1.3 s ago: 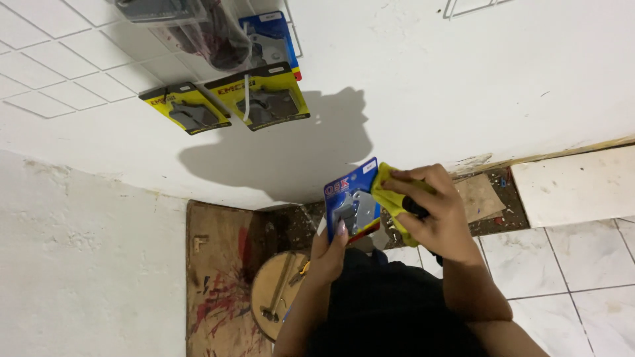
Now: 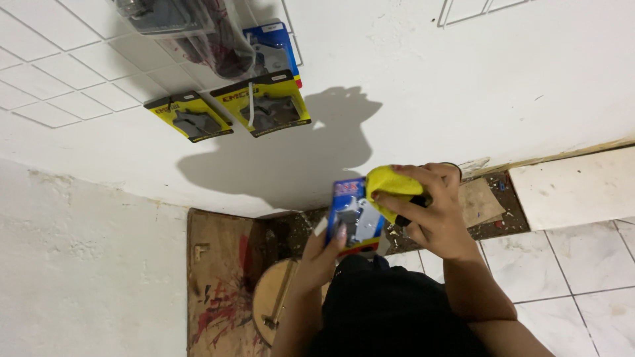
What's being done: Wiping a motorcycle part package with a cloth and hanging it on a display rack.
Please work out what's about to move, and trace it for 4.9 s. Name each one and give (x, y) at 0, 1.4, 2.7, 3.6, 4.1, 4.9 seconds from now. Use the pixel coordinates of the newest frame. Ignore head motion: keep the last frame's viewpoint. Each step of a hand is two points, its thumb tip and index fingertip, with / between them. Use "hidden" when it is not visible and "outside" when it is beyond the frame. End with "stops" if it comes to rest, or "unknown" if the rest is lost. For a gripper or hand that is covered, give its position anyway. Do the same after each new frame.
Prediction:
blue brake pad package: (357, 216) (352, 219) (346, 205) (321, 193) (318, 194) (311, 191)
yellow cloth: (393, 190) (417, 174) (392, 190) (378, 203) (374, 210) (354, 232)
left hand: (345, 229)/(359, 218) (331, 230)/(345, 225) (335, 219)/(338, 212) (314, 210)/(316, 198) (320, 219)/(315, 205) (318, 223)/(317, 202)
right hand: (403, 214)/(377, 198) (417, 182)/(404, 169) (399, 210)/(376, 195) (389, 215)/(363, 207) (374, 224)/(359, 209) (366, 254)/(342, 236)

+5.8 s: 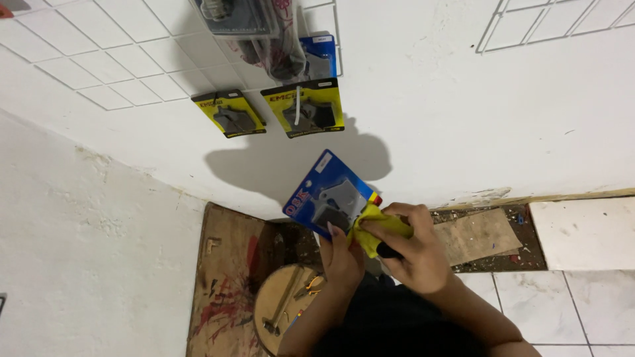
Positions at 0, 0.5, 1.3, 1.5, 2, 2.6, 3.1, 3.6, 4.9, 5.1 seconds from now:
blue brake pad package: (331, 198) (336, 201) (332, 199) (335, 199) (329, 204) (334, 204) (341, 204) stops
yellow cloth: (380, 229) (377, 235) (371, 238) (373, 240) (397, 214) (394, 221) (392, 224) (394, 223) (400, 216) (398, 214)
left hand: (337, 230)/(331, 210) (342, 234)/(345, 220) (335, 231)/(340, 218) (349, 236)/(341, 222) (368, 235)/(335, 230) (363, 233)/(346, 222) (343, 235)/(347, 223) (347, 234)/(349, 222) (352, 235)/(355, 221) (349, 234)/(350, 218)
right hand: (375, 249)/(364, 227) (379, 252)/(362, 229) (374, 263)/(357, 241) (381, 260)/(359, 244) (387, 235)/(384, 210) (391, 233)/(394, 195) (382, 232)/(390, 208) (386, 229)/(396, 206) (389, 212)/(402, 198) (390, 218)/(399, 196)

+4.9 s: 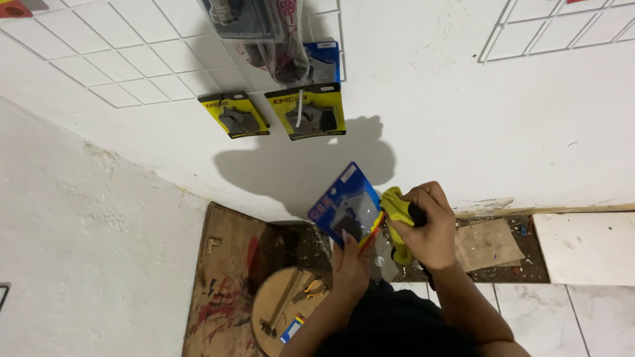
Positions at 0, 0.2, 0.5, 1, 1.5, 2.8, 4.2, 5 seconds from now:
blue brake pad package: (347, 208) (345, 205) (341, 203) (344, 203) (345, 204) (372, 194) stops
yellow cloth: (398, 219) (396, 217) (384, 213) (383, 224) (386, 224) (396, 208) (397, 210) (394, 221)
left hand: (350, 237)/(354, 223) (347, 235)/(349, 220) (348, 233)/(352, 217) (349, 233)/(355, 218) (349, 234)/(355, 222) (370, 227)/(380, 213) (364, 217)/(376, 209) (364, 217)/(375, 209)
right hand: (387, 215)/(400, 201) (388, 220)/(397, 199) (380, 227)/(385, 205) (378, 236)/(381, 213) (388, 236)/(375, 218) (392, 222)/(391, 202) (402, 228)/(385, 207) (398, 234)/(384, 215)

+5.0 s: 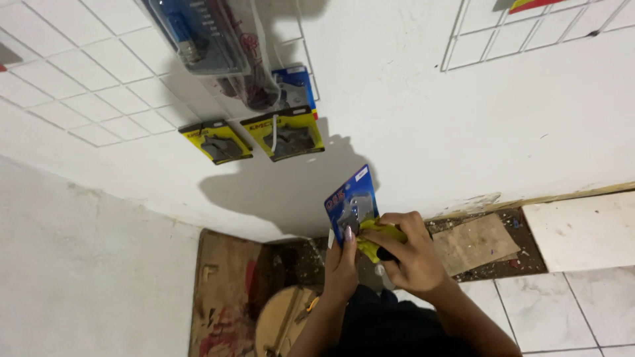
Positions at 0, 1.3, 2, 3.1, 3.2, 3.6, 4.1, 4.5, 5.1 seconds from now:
blue brake pad package: (353, 208) (371, 211) (369, 218) (358, 217) (356, 211) (353, 215) (355, 220) (350, 215) (358, 222)
yellow cloth: (378, 238) (382, 213) (374, 223) (367, 213) (352, 229) (352, 220) (364, 220) (351, 227) (354, 262)
left hand: (349, 236)/(360, 227) (376, 241)/(380, 224) (368, 250)/(373, 238) (361, 246)/(356, 213) (357, 248)/(355, 223) (355, 248)/(347, 216) (363, 250)/(357, 220) (324, 226)/(357, 219) (324, 233)/(350, 222)
right hand: (383, 250)/(367, 233) (393, 224)/(385, 198) (379, 227)/(370, 209) (373, 223)/(364, 200) (361, 237)/(352, 215) (358, 234)/(349, 214) (367, 220)/(362, 202) (355, 242)/(350, 219) (353, 275)/(344, 264)

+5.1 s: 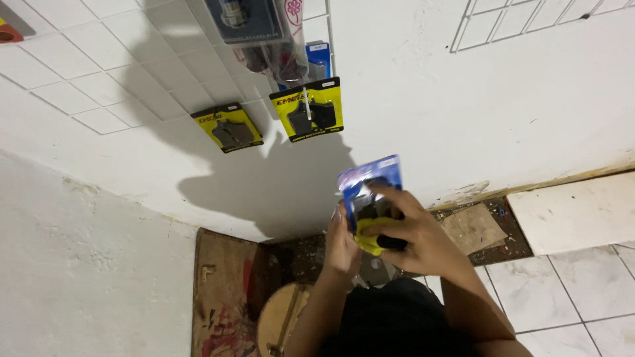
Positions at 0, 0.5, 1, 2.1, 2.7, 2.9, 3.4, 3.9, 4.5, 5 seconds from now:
blue brake pad package: (371, 198) (342, 192) (338, 191) (333, 198) (332, 203) (329, 207) (341, 210) (357, 215) (348, 210) (348, 216)
yellow cloth: (373, 234) (399, 208) (365, 215) (363, 221) (378, 213) (396, 199) (365, 217) (371, 209) (358, 226) (370, 231)
left hand: (338, 210)/(362, 200) (312, 200)/(326, 185) (322, 214)/(325, 195) (310, 205)/(339, 205) (322, 218)/(317, 200) (309, 218)/(312, 197) (330, 227)/(331, 213) (353, 229)/(359, 226) (343, 222)/(350, 201) (344, 244)/(344, 213)
right hand: (372, 247)/(364, 236) (401, 214)/(394, 194) (365, 225)/(363, 208) (362, 230)/(360, 213) (376, 216)/(380, 200) (391, 201)/(395, 186) (370, 224)/(369, 206) (373, 220)/(371, 200) (363, 225)/(360, 206) (363, 218)/(364, 207)

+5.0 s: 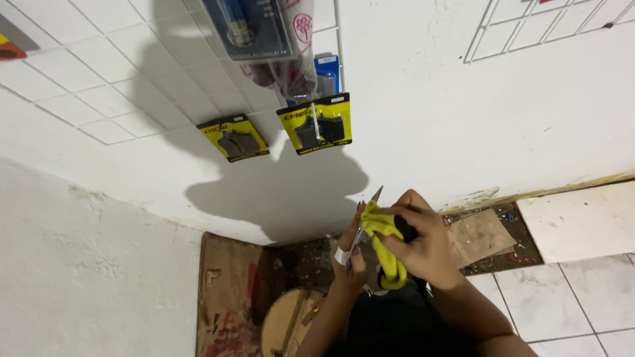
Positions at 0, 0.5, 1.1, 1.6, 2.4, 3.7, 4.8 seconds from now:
blue brake pad package: (362, 225) (364, 233) (351, 229) (349, 233) (326, 222) (350, 221) (346, 212)
yellow cloth: (384, 241) (388, 227) (392, 223) (392, 223) (385, 244) (376, 238) (358, 238)
left hand: (357, 254)/(358, 223) (365, 267)/(364, 231) (342, 253)/(349, 229) (355, 252)/(336, 239) (298, 234)/(304, 218) (338, 262)/(365, 201) (320, 238)/(359, 213)
right hand: (378, 228)/(379, 216) (387, 220)/(388, 204) (389, 224)/(393, 200) (393, 222)/(395, 199) (385, 252)/(383, 234) (372, 234)/(366, 218) (373, 251)/(358, 233)

